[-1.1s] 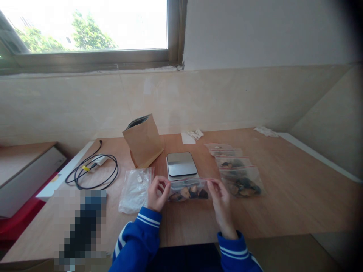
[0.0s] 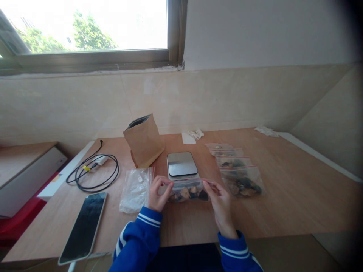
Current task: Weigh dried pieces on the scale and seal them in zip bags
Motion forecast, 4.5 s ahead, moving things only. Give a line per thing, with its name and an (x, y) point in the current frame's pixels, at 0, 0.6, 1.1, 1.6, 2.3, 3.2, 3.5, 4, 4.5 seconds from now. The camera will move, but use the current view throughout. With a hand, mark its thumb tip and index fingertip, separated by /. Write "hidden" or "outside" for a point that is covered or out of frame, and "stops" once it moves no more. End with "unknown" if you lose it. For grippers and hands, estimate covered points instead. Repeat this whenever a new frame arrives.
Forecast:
clear zip bag of dried pieces: (189, 191) (188, 194) (185, 193) (186, 193) (185, 195) (184, 196) stops
left hand: (171, 184)/(172, 184) (173, 187)/(174, 186) (172, 185)/(172, 186) (172, 186)/(172, 188) (175, 187)/(175, 187) (177, 189)/(176, 189) (177, 189)/(176, 189) (178, 190)/(176, 191) (181, 192)/(180, 191)
right hand: (205, 183)/(204, 181) (203, 185)/(203, 180) (198, 186)/(197, 184) (200, 185)/(199, 184) (198, 186)/(198, 180) (194, 188)/(193, 187) (195, 188)/(194, 188) (195, 190)/(195, 191) (191, 192)/(190, 192)

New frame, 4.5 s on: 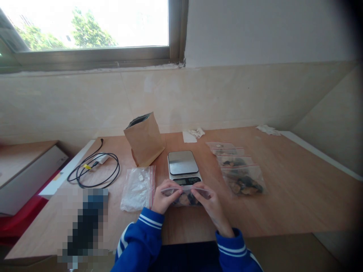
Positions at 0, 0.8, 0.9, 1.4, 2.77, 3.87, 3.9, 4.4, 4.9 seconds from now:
clear zip bag of dried pieces: (186, 197) (186, 196) (186, 196) (185, 197) (182, 196) (191, 194) (191, 192) (212, 154) (206, 156)
left hand: (182, 191)/(181, 190) (183, 192)/(182, 189) (183, 192)/(182, 190) (182, 191)/(181, 190) (181, 189)/(179, 193) (165, 172)/(180, 180) (165, 171)/(181, 180) (145, 159)/(121, 152) (146, 160)/(140, 153)
right hand: (192, 191)/(191, 191) (191, 189)/(190, 190) (191, 189)/(189, 189) (189, 191)/(188, 192) (186, 189)/(184, 192) (212, 179)/(198, 185) (214, 177)/(200, 182) (228, 137)/(224, 145) (206, 154)/(206, 149)

